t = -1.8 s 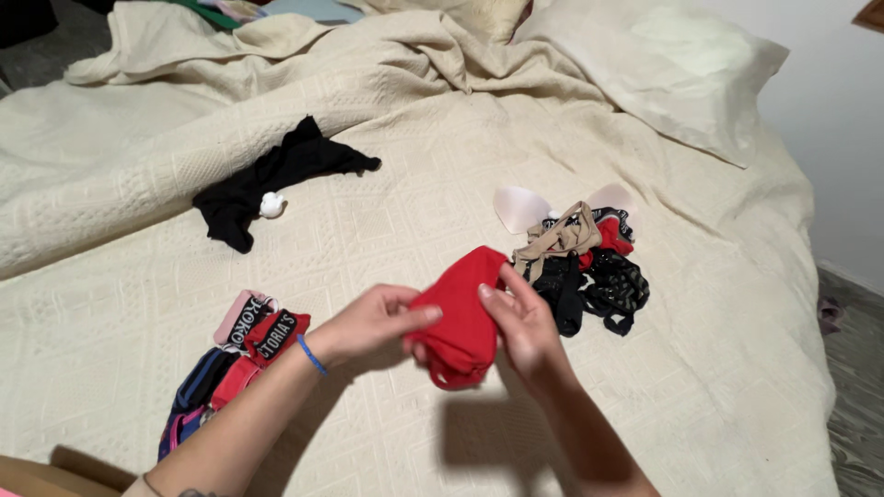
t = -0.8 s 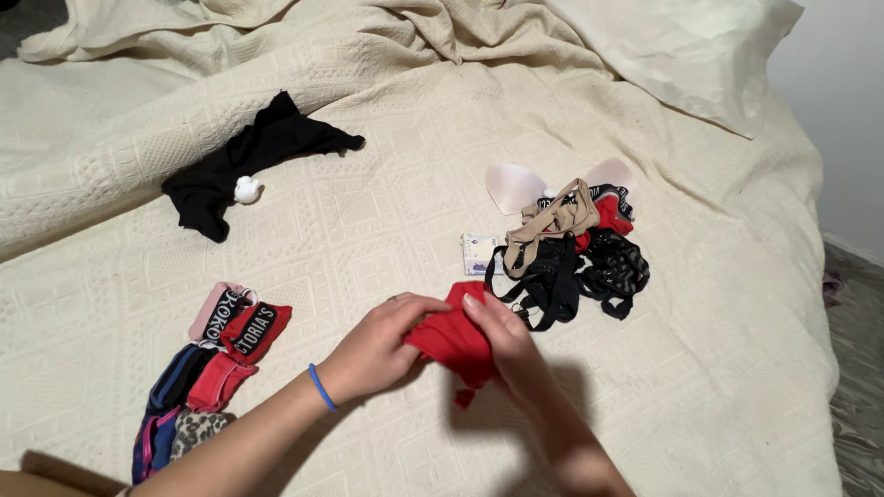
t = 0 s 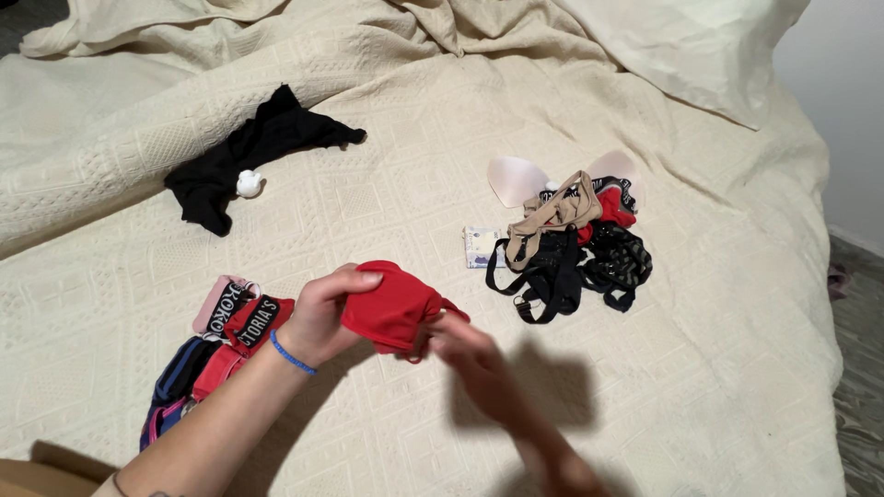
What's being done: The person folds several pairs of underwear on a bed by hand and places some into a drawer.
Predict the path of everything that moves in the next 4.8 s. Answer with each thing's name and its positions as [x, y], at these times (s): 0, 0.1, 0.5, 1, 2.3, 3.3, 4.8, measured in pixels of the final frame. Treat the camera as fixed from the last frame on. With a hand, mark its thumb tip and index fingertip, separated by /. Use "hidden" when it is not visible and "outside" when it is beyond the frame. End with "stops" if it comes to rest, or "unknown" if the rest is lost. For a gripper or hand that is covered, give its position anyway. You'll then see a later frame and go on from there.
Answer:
red thong: [394, 309] [388, 309] [382, 260] [381, 267] [442, 313] [432, 320] [375, 284]
left hand: [367, 275]/[399, 291] [358, 287]/[398, 298] [309, 236]/[345, 227] [318, 228]/[339, 230] [424, 296]/[425, 294] [414, 287]/[427, 292] [377, 258]/[380, 253]
right hand: [439, 340]/[418, 332] [410, 360]/[398, 347] [502, 318]/[490, 296] [470, 340]/[457, 356] [503, 311]/[505, 301] [488, 317]/[474, 325] [413, 395]/[410, 386]

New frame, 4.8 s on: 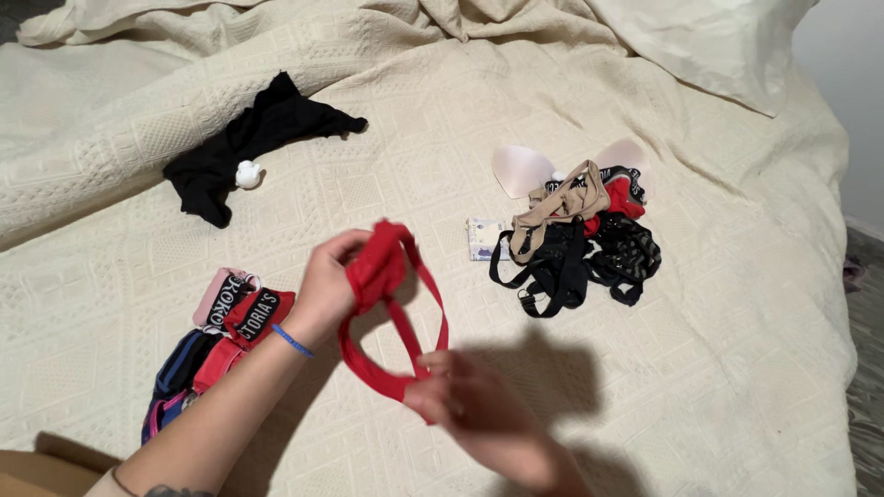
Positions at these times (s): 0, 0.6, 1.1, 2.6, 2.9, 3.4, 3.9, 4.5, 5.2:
red thong: [383, 283] [422, 347] [465, 324] [420, 334] [420, 329] [456, 305] [478, 304] [422, 307] [466, 318]
left hand: [385, 257]/[387, 252] [417, 312]/[424, 309] [424, 330]/[419, 319] [416, 294]/[431, 276] [417, 294]/[430, 283] [435, 363]/[443, 347] [447, 356]/[460, 329] [424, 299]/[436, 291] [413, 288]/[427, 277]
right hand: [419, 395]/[416, 386] [477, 330]/[474, 343] [544, 295]/[532, 308] [421, 361]/[429, 351] [438, 345]/[444, 338] [480, 289]/[456, 286] [506, 285]/[499, 271] [435, 358]/[426, 339] [497, 309]/[507, 297]

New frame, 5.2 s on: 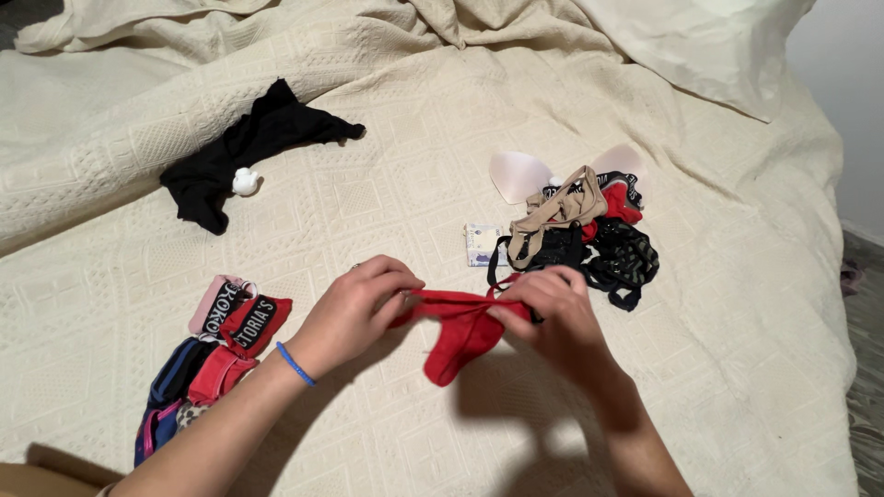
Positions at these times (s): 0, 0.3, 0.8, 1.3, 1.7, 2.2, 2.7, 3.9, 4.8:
red thong: [460, 324] [471, 313] [471, 284] [474, 305] [450, 255] [442, 256] [445, 288] [429, 363] [430, 371]
left hand: [406, 295]/[420, 284] [398, 294]/[395, 282] [323, 234]/[331, 230] [330, 218]/[345, 236] [280, 191]/[309, 186] [296, 197]/[298, 157] [315, 239]/[307, 212] [419, 337]/[409, 322] [405, 352]/[418, 343]
right hand: [492, 315]/[501, 303] [523, 295]/[520, 282] [590, 278]/[582, 264] [633, 265]/[614, 243] [567, 318]/[567, 296] [568, 297]/[565, 288] [597, 293]/[589, 282] [449, 403]/[455, 405] [442, 434]/[453, 433]

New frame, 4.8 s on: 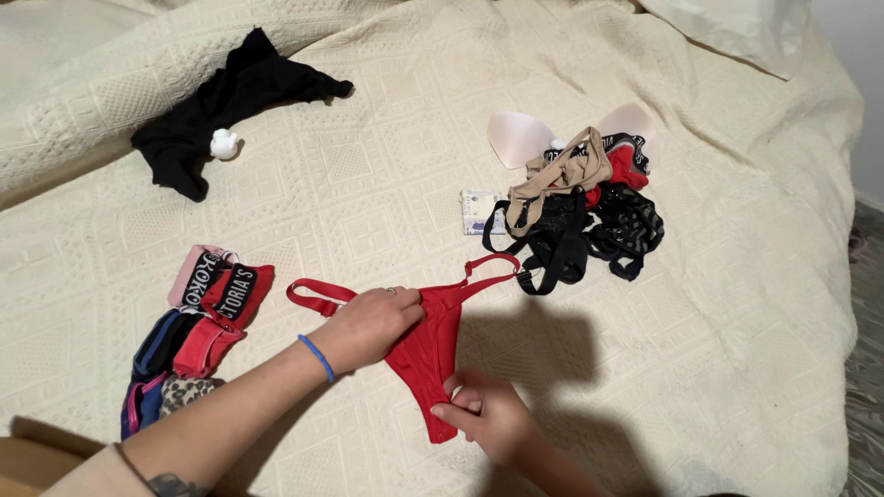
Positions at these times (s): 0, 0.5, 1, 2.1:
left hand: [400, 326]/[412, 317] [444, 388]/[424, 304] [439, 403]/[424, 299] [439, 403]/[424, 300]
right hand: [437, 407]/[448, 406] [477, 342]/[483, 319] [523, 275]/[542, 279] [484, 292]/[482, 282]

